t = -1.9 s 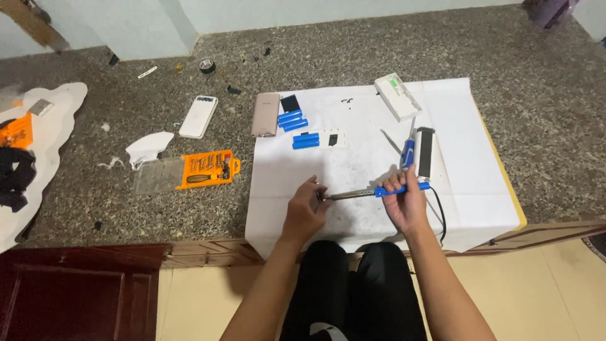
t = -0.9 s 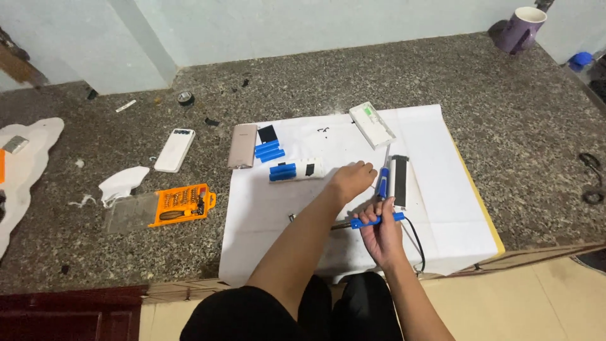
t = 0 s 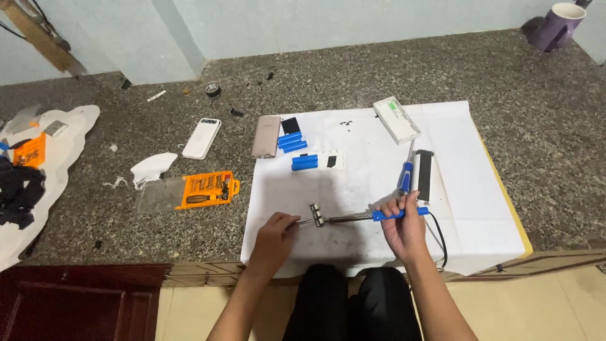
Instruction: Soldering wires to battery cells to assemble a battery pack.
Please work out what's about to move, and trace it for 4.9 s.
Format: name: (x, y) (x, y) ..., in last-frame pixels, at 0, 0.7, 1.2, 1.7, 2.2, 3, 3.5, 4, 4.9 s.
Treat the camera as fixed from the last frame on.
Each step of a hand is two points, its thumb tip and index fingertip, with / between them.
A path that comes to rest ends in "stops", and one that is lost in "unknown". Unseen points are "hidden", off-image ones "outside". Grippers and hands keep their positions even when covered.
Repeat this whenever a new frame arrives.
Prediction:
left hand: (294, 225)/(299, 219) (305, 226)/(309, 223) (306, 225)/(310, 222) (306, 224)/(311, 225) (304, 226)/(312, 223) (309, 225)/(314, 222) (309, 225)/(311, 223) (308, 224)/(311, 224) (307, 224)/(310, 218)

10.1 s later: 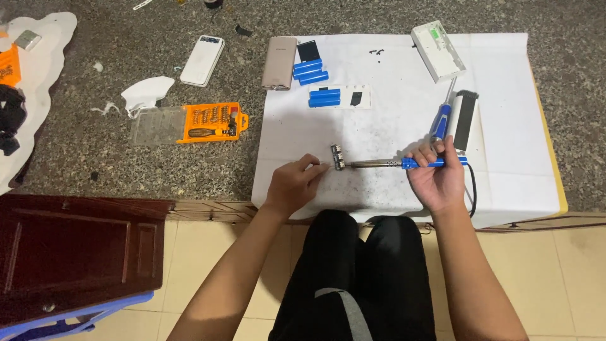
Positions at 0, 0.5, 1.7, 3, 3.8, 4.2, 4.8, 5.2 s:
right hand: (453, 137)/(441, 150) (455, 137)/(441, 149) (460, 137)/(440, 149) (462, 138)/(441, 148) (470, 141)/(443, 148) (464, 138)/(443, 147) (456, 136)/(441, 147) (455, 137)/(441, 147)

